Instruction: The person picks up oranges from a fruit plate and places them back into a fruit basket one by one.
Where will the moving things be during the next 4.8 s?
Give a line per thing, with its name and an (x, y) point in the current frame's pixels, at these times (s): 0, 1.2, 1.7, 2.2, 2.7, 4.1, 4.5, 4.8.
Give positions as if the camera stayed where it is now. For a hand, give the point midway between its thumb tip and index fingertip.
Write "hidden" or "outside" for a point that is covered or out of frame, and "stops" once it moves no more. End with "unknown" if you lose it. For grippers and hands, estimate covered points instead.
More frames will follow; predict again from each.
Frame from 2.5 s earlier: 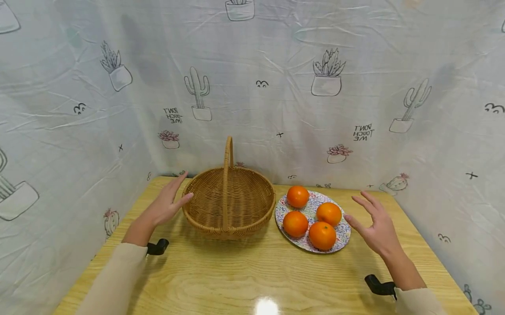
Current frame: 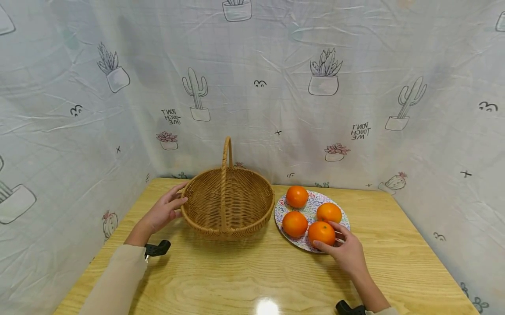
orange: (321, 234) (314, 213) (299, 197) (281, 182) (259, 180) (233, 208) stops
right hand: (320, 232) (312, 212) (296, 196) (277, 179) (254, 176) (237, 184) (237, 182) (242, 177)

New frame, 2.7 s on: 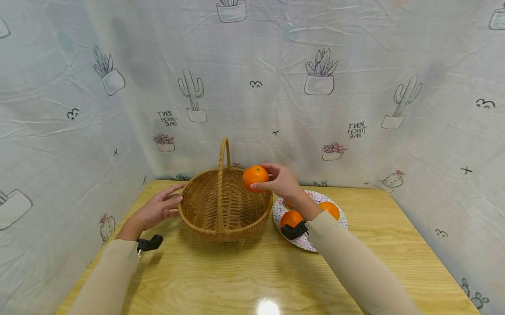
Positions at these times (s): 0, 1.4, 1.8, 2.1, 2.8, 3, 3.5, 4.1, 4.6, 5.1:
orange: (256, 179) (225, 206) stops
right hand: (252, 176) (235, 185) (235, 182) (240, 178) (259, 174) (266, 176) (286, 183) (314, 195) (327, 202) (325, 205)

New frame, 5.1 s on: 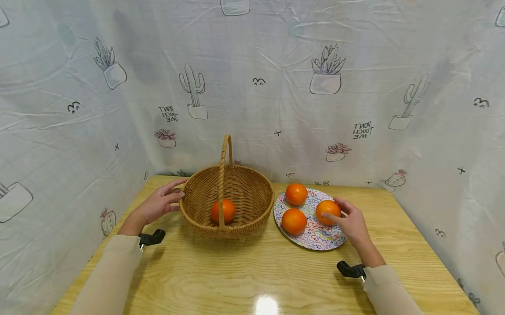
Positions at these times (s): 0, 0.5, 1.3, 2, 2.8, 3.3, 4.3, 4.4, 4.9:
orange: (328, 213) (328, 212) (328, 213) (328, 214) (319, 207) (297, 195) (259, 178) (256, 177) (245, 176)
right hand: (327, 205) (325, 207) (325, 209) (326, 210) (317, 202) (295, 190) (253, 173) (250, 171) (238, 171)

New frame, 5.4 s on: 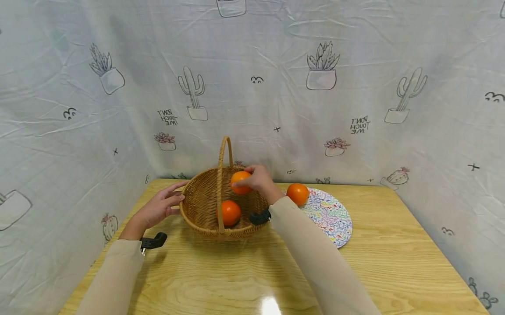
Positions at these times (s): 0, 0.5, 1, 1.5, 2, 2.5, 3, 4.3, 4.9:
orange: (242, 182) (238, 200) stops
right hand: (236, 179) (236, 185) (239, 177) (244, 174) (248, 173) (264, 178) (280, 189) (294, 218) (293, 217)

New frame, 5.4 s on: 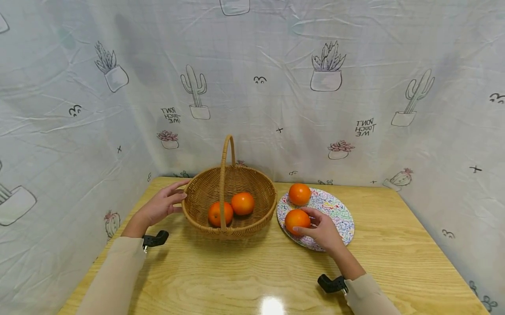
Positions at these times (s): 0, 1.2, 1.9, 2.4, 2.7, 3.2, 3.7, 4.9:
orange: (297, 222) (296, 213) (287, 196) (274, 185) (262, 181) (246, 172) (240, 173) (224, 196)
right hand: (296, 219) (295, 211) (285, 191) (271, 181) (259, 177) (243, 169) (236, 170) (231, 177)

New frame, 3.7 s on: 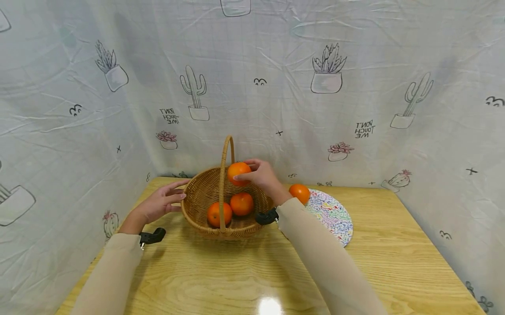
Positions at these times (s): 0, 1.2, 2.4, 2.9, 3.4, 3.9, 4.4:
orange: (240, 174) (223, 197) stops
right hand: (235, 171) (230, 178) (246, 170) (262, 170) (287, 179) (298, 184) (299, 186)

